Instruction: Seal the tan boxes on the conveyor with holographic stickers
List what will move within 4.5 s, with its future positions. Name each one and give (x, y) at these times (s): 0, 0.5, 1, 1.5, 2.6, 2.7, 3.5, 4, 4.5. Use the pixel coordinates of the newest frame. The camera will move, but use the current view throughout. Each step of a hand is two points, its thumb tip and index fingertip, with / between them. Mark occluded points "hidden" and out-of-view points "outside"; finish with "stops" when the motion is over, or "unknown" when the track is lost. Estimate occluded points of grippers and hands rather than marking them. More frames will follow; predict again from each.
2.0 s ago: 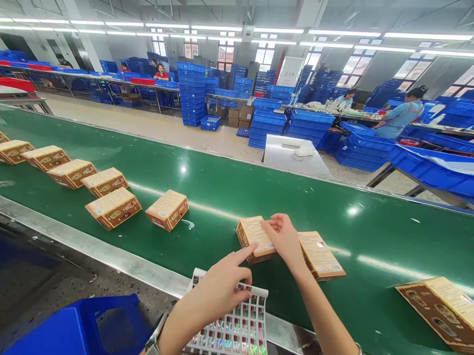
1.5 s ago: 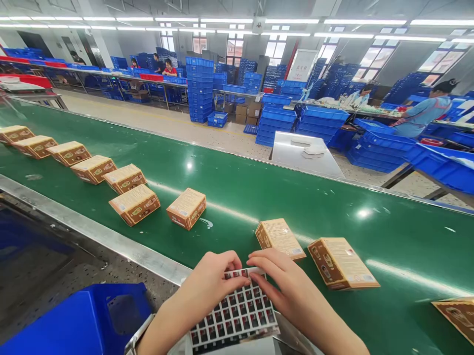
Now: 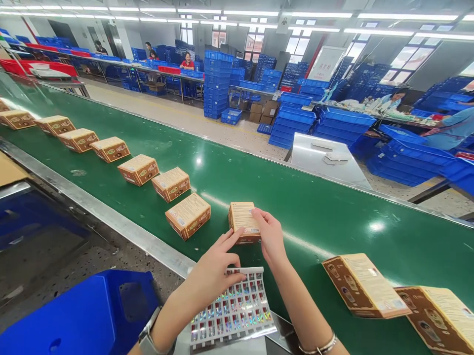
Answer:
holographic sticker sheet: (230, 311) (244, 320) (256, 329) (246, 323) (252, 344) (255, 344) (296, 351) (274, 333) (274, 337)
tan box: (188, 215) (188, 215) (188, 215) (188, 215) (188, 215) (188, 215) (306, 268) (347, 274) outside
left hand: (245, 277)/(237, 281) (259, 291)/(251, 291) (265, 294)/(259, 290) (254, 284)/(248, 296) (257, 311)/(253, 321) (260, 314)/(256, 324) (285, 322)/(281, 332) (262, 303)/(264, 309) (272, 295)/(274, 303)
right hand: (253, 209)/(251, 212) (266, 212)/(273, 212) (280, 289)/(267, 280) (271, 284)/(261, 282) (289, 235)/(284, 233) (285, 236)/(281, 235) (311, 245)/(318, 239) (318, 270)/(318, 246) (299, 301)/(285, 301)

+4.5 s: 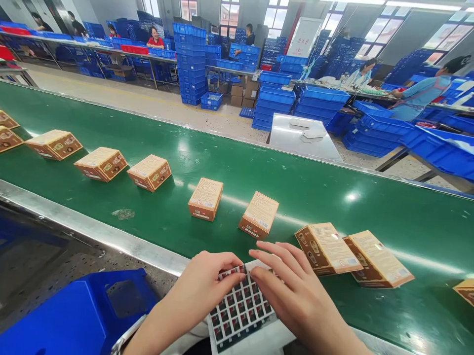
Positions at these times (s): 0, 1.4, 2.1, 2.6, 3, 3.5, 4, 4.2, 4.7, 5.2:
holographic sticker sheet: (243, 311) (285, 295) (281, 300) (282, 303) (293, 310) (312, 303) (286, 289) (278, 285) (279, 284) (295, 290)
left hand: (243, 273)/(246, 280) (288, 268)/(291, 271) (275, 257)/(269, 266) (284, 269)/(283, 272) (298, 276)/(298, 280) (311, 271)/(310, 275) (279, 248)/(271, 260) (271, 244)/(264, 256) (266, 248)/(266, 252) (283, 252)/(281, 258)
right hand: (265, 274)/(253, 277) (324, 207)/(325, 208) (296, 264)/(286, 262) (301, 207)/(295, 209) (309, 213)/(307, 216) (339, 214)/(339, 213) (302, 252)/(289, 249) (297, 255)/(287, 254) (284, 191)/(280, 195) (289, 196)/(289, 200)

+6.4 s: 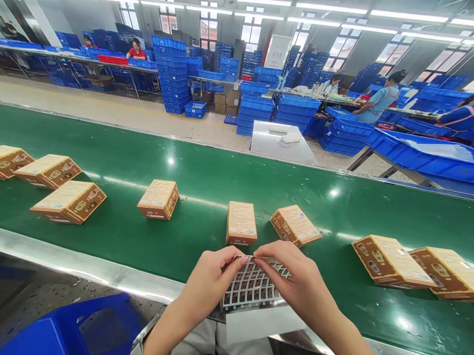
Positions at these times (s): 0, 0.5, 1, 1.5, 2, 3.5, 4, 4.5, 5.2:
holographic sticker sheet: (257, 293) (258, 298) (286, 315) (300, 325) (274, 310) (259, 314) (246, 321) (227, 324) (229, 338)
left hand: (247, 259)/(250, 272) (250, 256)/(247, 275) (274, 274)/(272, 285) (291, 284)/(288, 294) (257, 265)/(248, 288) (259, 263)/(251, 283) (235, 263)/(229, 286) (224, 291)/(220, 302) (225, 311)/(225, 320)
right hand: (260, 258)/(256, 260) (269, 266)/(261, 265) (284, 215)/(279, 217) (295, 218)/(302, 215) (267, 270)/(260, 262) (265, 206)/(273, 205) (244, 263)/(240, 257) (239, 271)/(235, 275) (240, 228)/(239, 231)

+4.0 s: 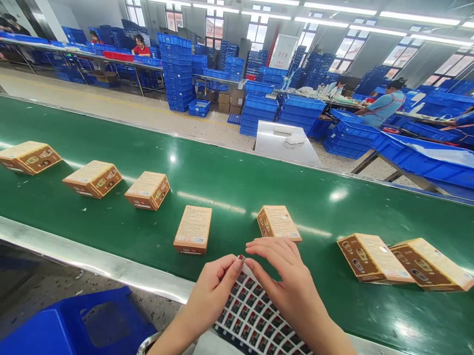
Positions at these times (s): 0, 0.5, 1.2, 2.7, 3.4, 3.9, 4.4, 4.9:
holographic sticker sheet: (253, 318) (233, 320) (235, 334) (252, 339) (236, 314) (238, 286) (246, 290) (260, 290)
left hand: (242, 260)/(235, 283) (230, 287)/(225, 299) (230, 308)/(230, 316) (257, 309)/(256, 308) (245, 277)/(241, 287) (254, 258)/(249, 264) (269, 262)/(264, 269) (278, 265)/(274, 272)
right hand: (251, 261)/(247, 254) (247, 268)/(243, 271) (246, 226)/(245, 229) (267, 315)/(264, 301) (277, 281)/(265, 281) (276, 212)/(272, 212) (282, 210)/(281, 211) (297, 210)/(304, 211)

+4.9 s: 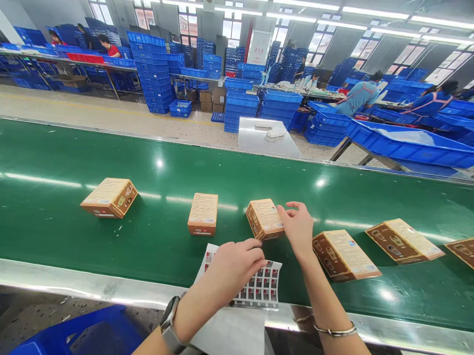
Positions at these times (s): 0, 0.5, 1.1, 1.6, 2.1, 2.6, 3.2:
holographic sticker sheet: (248, 288) (233, 301) (222, 288) (234, 292) (241, 285) (225, 315) (201, 290)
left hand: (263, 261)/(260, 268) (242, 261)/(240, 270) (236, 257)/(233, 265) (250, 260)/(249, 268) (247, 256)/(248, 262) (227, 272)/(229, 282) (200, 262)/(203, 268)
right hand: (279, 204)/(286, 204) (257, 263)/(249, 260) (257, 210)/(254, 211) (262, 208)/(262, 211) (285, 205)/(285, 206) (245, 267)/(234, 265) (227, 204)/(224, 205)

